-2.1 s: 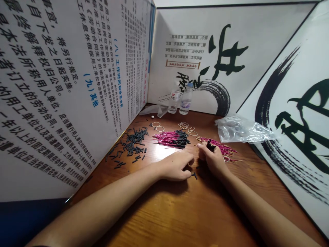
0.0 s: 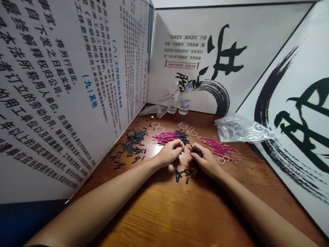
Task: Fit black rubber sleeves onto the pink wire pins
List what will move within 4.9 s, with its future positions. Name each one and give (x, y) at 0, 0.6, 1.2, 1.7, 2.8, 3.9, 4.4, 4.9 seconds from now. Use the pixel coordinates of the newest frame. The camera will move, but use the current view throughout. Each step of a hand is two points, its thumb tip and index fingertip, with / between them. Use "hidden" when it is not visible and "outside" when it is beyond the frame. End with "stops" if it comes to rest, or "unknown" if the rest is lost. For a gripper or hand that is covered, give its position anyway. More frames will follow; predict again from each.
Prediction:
left hand: (182, 150)/(184, 151) (183, 150)/(182, 149) (181, 149)/(182, 151) (186, 148)/(183, 151) (186, 150)/(184, 152) (193, 157)/(192, 154) (189, 154)/(189, 155) (182, 144)/(180, 148)
right hand: (191, 152)/(192, 155) (191, 153)/(191, 155) (188, 153)/(187, 153) (190, 151)/(190, 154) (190, 153)/(190, 157) (190, 160)/(186, 154) (188, 158)/(185, 152) (189, 150)/(188, 153)

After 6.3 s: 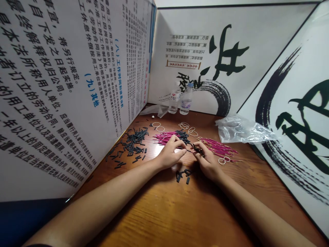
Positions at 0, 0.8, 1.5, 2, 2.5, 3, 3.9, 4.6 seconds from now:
left hand: (186, 151)/(187, 151) (183, 146)/(182, 148) (184, 146)/(183, 148) (185, 149)/(184, 152) (179, 149)/(182, 150) (181, 153)/(185, 154) (189, 152)/(188, 153) (186, 149)/(184, 150)
right hand: (194, 152)/(191, 149) (190, 150)/(192, 155) (189, 151)/(187, 152) (191, 151)/(188, 155) (190, 155)/(188, 157) (191, 152)/(192, 155) (191, 157)/(187, 153) (191, 155)/(187, 154)

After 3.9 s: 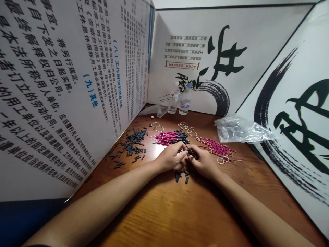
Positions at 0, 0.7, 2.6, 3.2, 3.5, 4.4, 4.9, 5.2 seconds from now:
bunch of pink wire pins with black sleeves: (193, 153) (194, 153) (227, 148) (208, 147) (212, 146) (223, 147) (208, 147) (205, 149)
left hand: (188, 152)/(187, 153) (184, 149)/(183, 150) (189, 176)/(189, 172) (189, 179)/(189, 173) (189, 176)/(188, 172) (188, 174)/(189, 171) (187, 174)/(188, 171) (187, 177)/(189, 172)
right hand: (190, 157)/(186, 153) (190, 155)/(186, 154) (224, 154)/(224, 154) (206, 147)/(205, 146) (211, 149)/(210, 146) (221, 151)/(221, 150) (208, 151)/(206, 151) (204, 152)/(204, 151)

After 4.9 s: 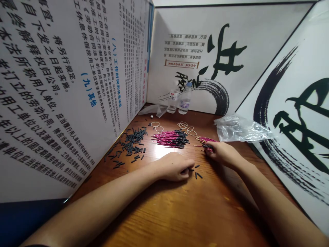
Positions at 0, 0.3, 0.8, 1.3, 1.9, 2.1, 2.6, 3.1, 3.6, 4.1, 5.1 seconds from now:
bunch of pink wire pins with black sleeves: (207, 147) (205, 148) (213, 146) (197, 155) (193, 157) (193, 157) (193, 154) stops
left hand: (187, 173)/(187, 171) (187, 176)/(188, 171) (185, 171)/(188, 171) (185, 153)/(184, 152) (188, 153)/(185, 151) (190, 152)/(185, 151) (189, 152)/(185, 150) (186, 150)/(184, 148) stops
right hand: (207, 151)/(205, 150) (204, 151)/(204, 150) (207, 145)/(206, 141) (194, 157)/(193, 159) (190, 161)/(187, 161) (189, 160)/(186, 161) (187, 156)/(184, 158) (187, 154)/(185, 159) (187, 155)/(187, 158) (186, 153)/(185, 157) (187, 156)/(183, 156)

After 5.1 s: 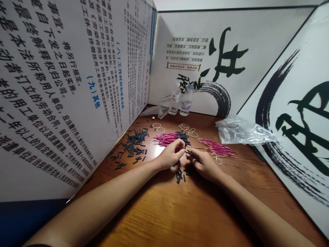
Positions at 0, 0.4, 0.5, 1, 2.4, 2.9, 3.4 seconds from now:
left hand: (187, 150)/(184, 150) (187, 151)/(184, 150) (187, 151)/(185, 149) (189, 151)/(184, 149) (189, 154)/(188, 152) (194, 166)/(197, 159) (193, 162)/(195, 161)
right hand: (188, 158)/(185, 158) (189, 159)/(185, 159) (189, 159)/(185, 160) (189, 157)/(186, 159) (189, 158)/(188, 161) (194, 165)/(182, 160) (191, 164)/(186, 165)

